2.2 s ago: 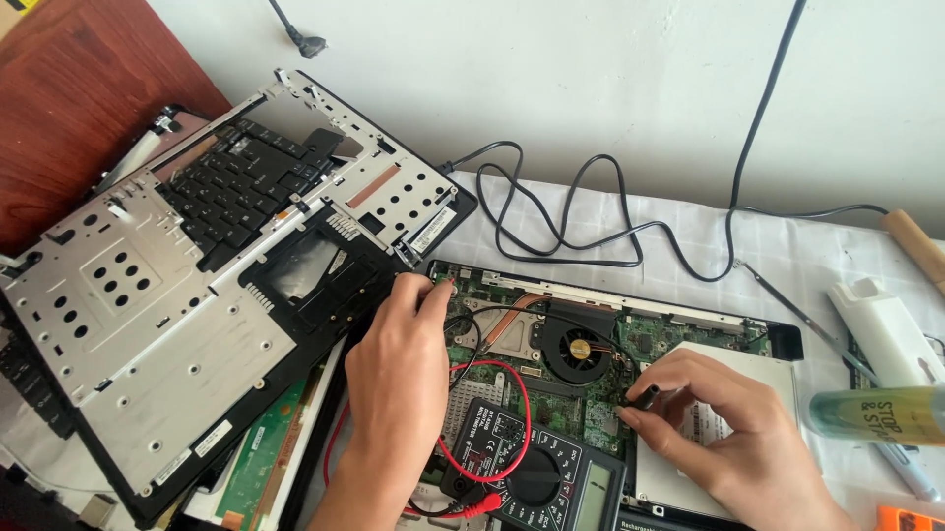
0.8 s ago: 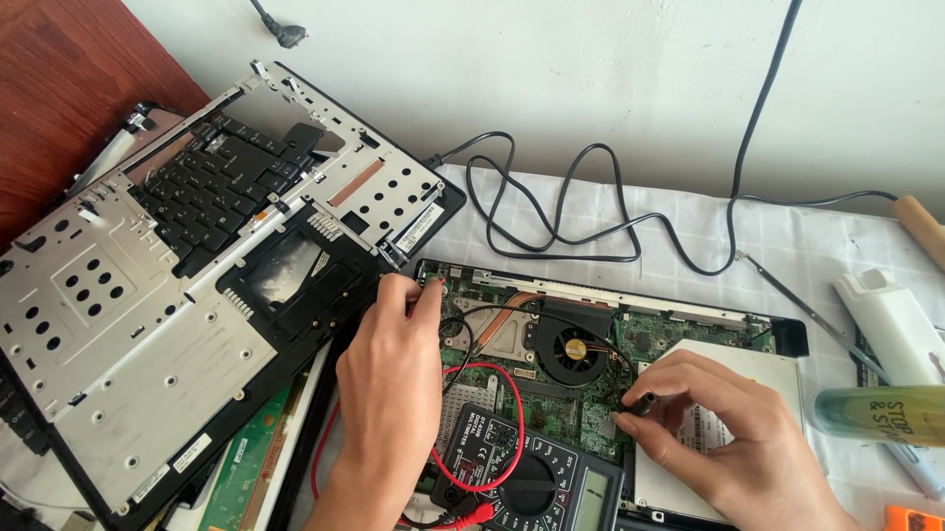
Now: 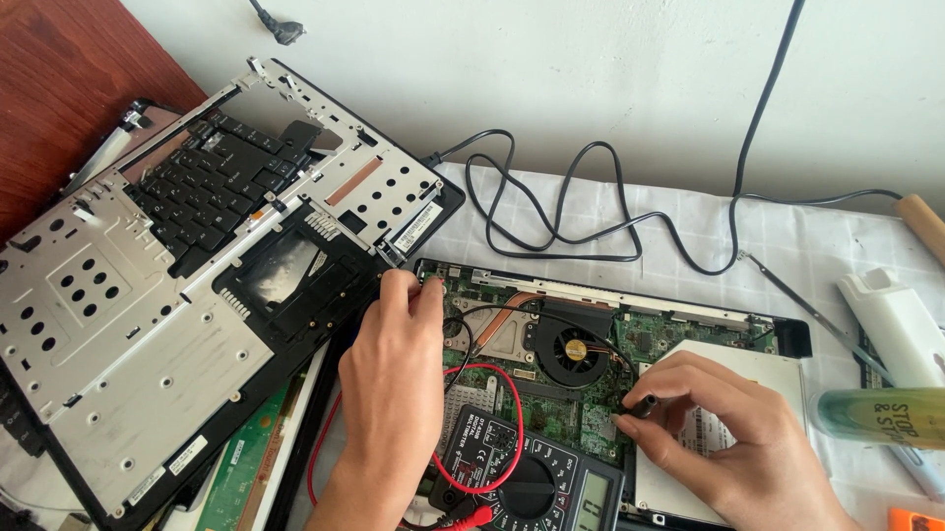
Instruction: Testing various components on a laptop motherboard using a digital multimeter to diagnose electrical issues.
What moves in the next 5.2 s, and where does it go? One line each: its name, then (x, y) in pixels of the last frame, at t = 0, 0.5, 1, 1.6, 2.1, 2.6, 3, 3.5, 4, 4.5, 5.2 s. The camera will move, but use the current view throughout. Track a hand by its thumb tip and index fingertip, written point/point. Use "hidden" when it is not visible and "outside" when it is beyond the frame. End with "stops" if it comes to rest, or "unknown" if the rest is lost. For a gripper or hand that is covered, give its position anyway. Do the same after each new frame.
red test probe with lead: (440, 280) (440, 282) (433, 295) (431, 300) stops

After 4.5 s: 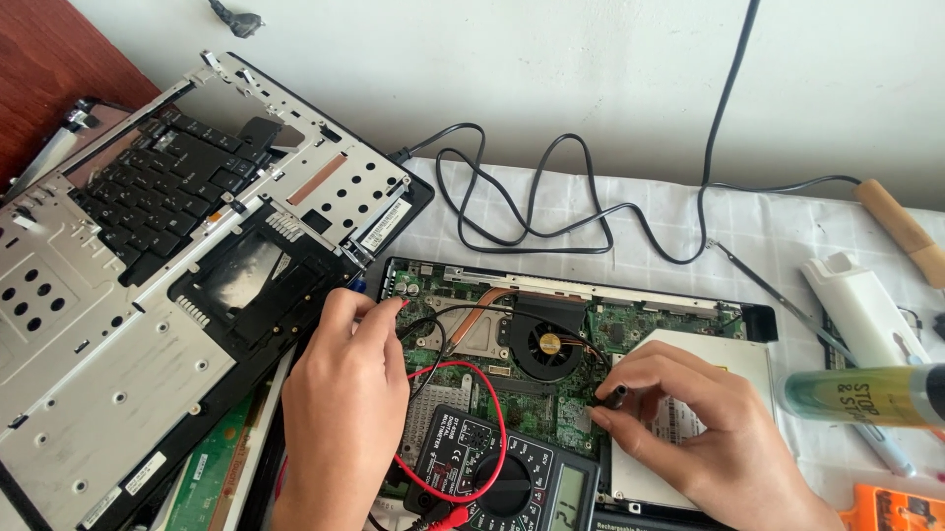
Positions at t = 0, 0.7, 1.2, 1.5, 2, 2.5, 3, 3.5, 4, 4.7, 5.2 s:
red test probe with lead: (403, 301) (403, 307) (399, 325) (408, 348) (400, 359) (392, 362) stops
left hand: (386, 331)/(399, 303) (384, 332)/(397, 307) (375, 353)/(392, 324) (378, 368)/(397, 346) (370, 390)/(392, 352) stops

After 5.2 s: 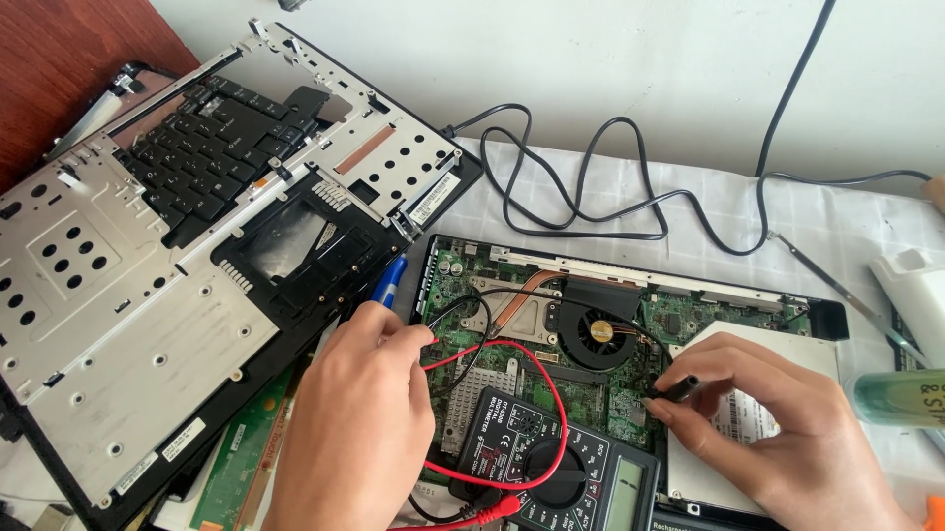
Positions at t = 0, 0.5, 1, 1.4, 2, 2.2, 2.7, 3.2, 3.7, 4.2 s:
red test probe with lead: (434, 341) (448, 337) (479, 356) (479, 356) (480, 357) (480, 356) (480, 359) (479, 358) (479, 361) (492, 345)
left hand: (409, 365)/(428, 331) (417, 358)/(438, 335) (429, 371)/(470, 352) (434, 367)/(471, 353) (430, 371)/(471, 355) (431, 371)/(471, 357) (431, 373)/(471, 358) (434, 371)/(470, 358) (433, 374)/(469, 360) (450, 349)/(480, 340)

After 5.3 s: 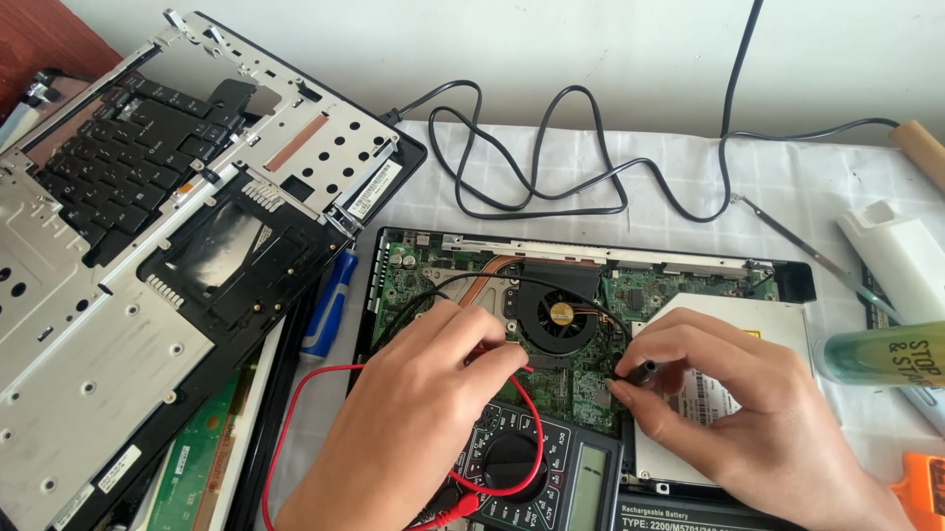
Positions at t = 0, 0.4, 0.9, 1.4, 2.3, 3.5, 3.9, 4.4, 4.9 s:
red test probe with lead: (524, 367) (527, 369) (523, 360) (516, 342) (483, 327) (434, 345) (440, 344) stops
left hand: (473, 379)/(511, 359) (475, 381)/(511, 361) (466, 365)/(509, 352) (459, 357)/(503, 334) (426, 349)/(468, 328) (386, 381)/(416, 351) (392, 377)/(420, 350) (400, 369)/(426, 351) (400, 370)/(425, 354)

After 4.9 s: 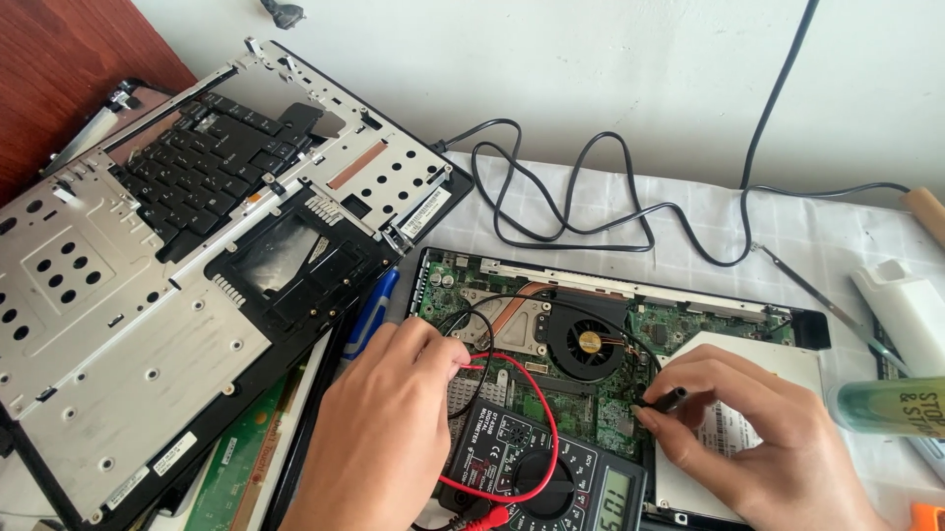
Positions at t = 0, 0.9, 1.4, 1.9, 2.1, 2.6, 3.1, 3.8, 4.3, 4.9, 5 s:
black digital multimeter: (545, 476) (545, 476) (545, 476) (545, 476) (545, 476) (580, 514) (558, 485) (552, 477) (551, 486) (545, 479) (545, 481)
red test probe with lead: (470, 367) (432, 368) (445, 369) (467, 362) hidden hidden hidden (461, 341) stops
black test probe with lead: (666, 401) (674, 397) (699, 388) (659, 397) (666, 385) stops
left hand: (434, 383)/(459, 370) (396, 398)/(414, 381) (389, 405)/(409, 382) (452, 425)/(459, 387) (560, 521)/(569, 495) outside/(582, 525) (561, 503)/(550, 470) (544, 489)/(542, 462) (526, 521)/(561, 511) (534, 520)/(560, 495) (536, 525)/(560, 493)
right hand: (645, 422)/(653, 409) (643, 414)/(652, 410) (669, 414)/(665, 385) (636, 421)/(642, 404) (639, 423)/(665, 343) outside/(604, 498) outside/(586, 450) outside/(595, 457) outside/(588, 471) stops

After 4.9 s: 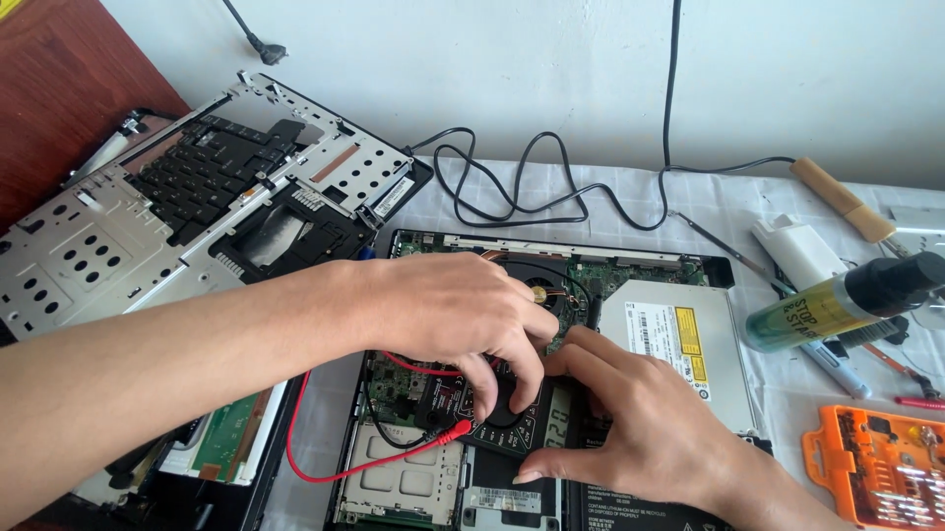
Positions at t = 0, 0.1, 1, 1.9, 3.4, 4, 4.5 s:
black digital multimeter: (505, 409) (505, 410) (505, 411) (501, 410) (708, 245) (613, 272) (554, 274)
left hand: (488, 421)/(511, 403) (490, 423)/(510, 401) (502, 410)/(502, 402) (508, 407)/(490, 406) (399, 352)/(489, 346) (519, 291)/(491, 366) (501, 249)/(533, 258)
right hand: (518, 476)/(532, 389) (518, 476)/(532, 387) (519, 478)/(527, 367) (518, 482)/(528, 368) (730, 354)/(767, 133) (757, 203)/(573, 298) (646, 182)/(562, 273)

